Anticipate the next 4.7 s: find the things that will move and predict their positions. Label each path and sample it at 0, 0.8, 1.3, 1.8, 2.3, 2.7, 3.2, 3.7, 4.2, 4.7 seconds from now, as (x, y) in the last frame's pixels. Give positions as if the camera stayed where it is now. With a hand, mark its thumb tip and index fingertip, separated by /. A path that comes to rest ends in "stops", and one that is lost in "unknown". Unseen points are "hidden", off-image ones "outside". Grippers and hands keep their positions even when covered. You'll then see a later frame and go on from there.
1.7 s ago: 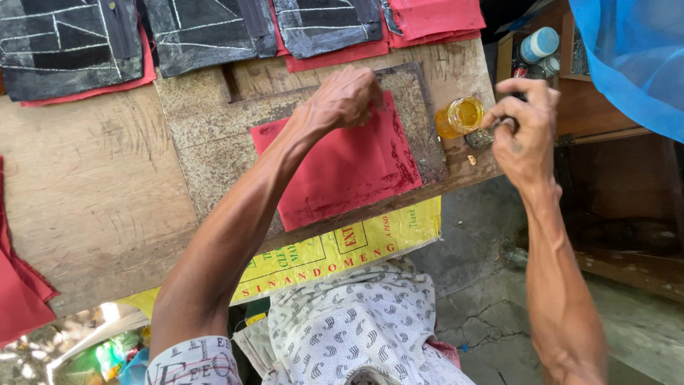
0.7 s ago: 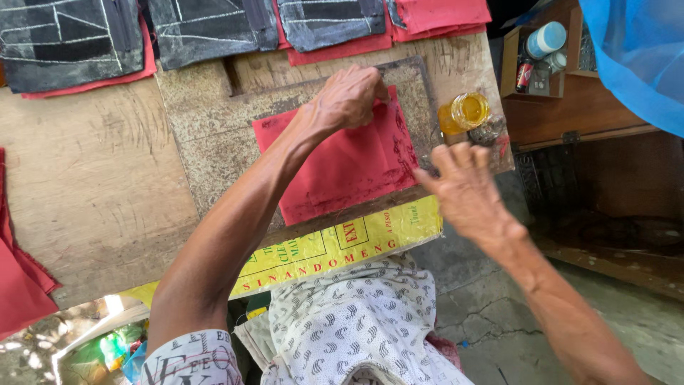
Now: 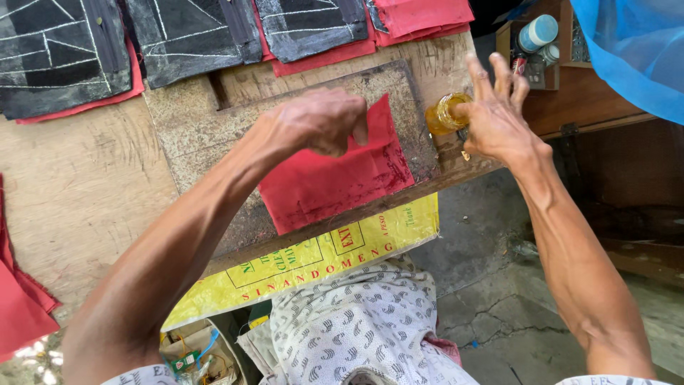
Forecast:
red fabric piece with glue-smeared edges: (338, 167) (376, 142) (372, 136) (371, 136) (370, 135) (370, 134) (370, 136) (372, 135) (375, 139) (447, 162)
left hand: (329, 134)/(340, 142) (343, 169)/(335, 102) (336, 158)/(324, 86) (336, 161)/(325, 89) (334, 161)/(323, 91) (335, 162)/(322, 91) (335, 163)/(322, 90) (338, 158)/(322, 87) (341, 93)/(282, 29) (399, 154)/(388, 11)
right hand: (478, 144)/(455, 120) (514, 141)/(488, 129) (421, 238)/(422, 184) (383, 251)/(375, 195) (393, 238)/(390, 183) (388, 245)/(367, 193) (439, 231)/(425, 183) (366, 253)/(342, 201) (384, 287)/(361, 228) (470, 157)/(521, 72)

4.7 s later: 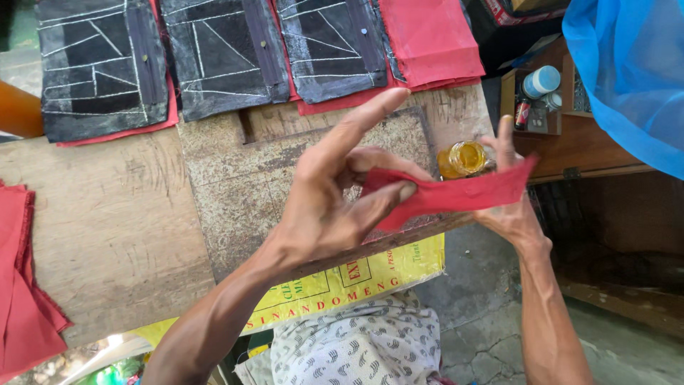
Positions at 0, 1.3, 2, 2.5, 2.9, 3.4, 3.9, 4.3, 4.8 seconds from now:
red fabric piece with glue-smeared edges: (449, 195) (337, 38) (329, 39) (326, 31) (299, 30) stops
stack of red fabric pieces: (24, 294) (24, 294) (24, 294) (24, 294) (24, 294) (24, 294) (8, 259) (112, 235) (126, 231)
red fabric piece with pocket seam: hidden hidden hidden hidden hidden outside outside (63, 237) (67, 230)
left hand: (407, 186)/(401, 72) outside outside (319, 33)/(318, 40) (305, 42)/(296, 36) outside (17, 259)/(4, 263) (132, 214)/(103, 214) (104, 209)/(101, 212)
right hand: (470, 190)/(513, 117) outside (329, 38)/outside (331, 52)/outside outside (319, 185)/(314, 147) (320, 180)/(318, 146) (316, 177)/(311, 146) (317, 175)/(312, 148)

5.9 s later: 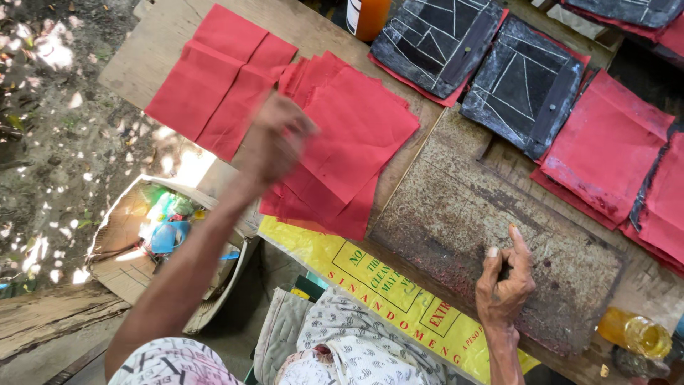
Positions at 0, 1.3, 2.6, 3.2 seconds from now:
plain red fabric piece: (351, 134) (504, 226) (543, 281) (537, 279)
left hand: (292, 119)/(289, 120) (502, 378)/(523, 353) (486, 273)/(517, 217) (482, 279)/(508, 220)
right hand: (497, 251)/(516, 229) (540, 258)/(592, 250) (587, 359)/outside (569, 351)/(648, 379)

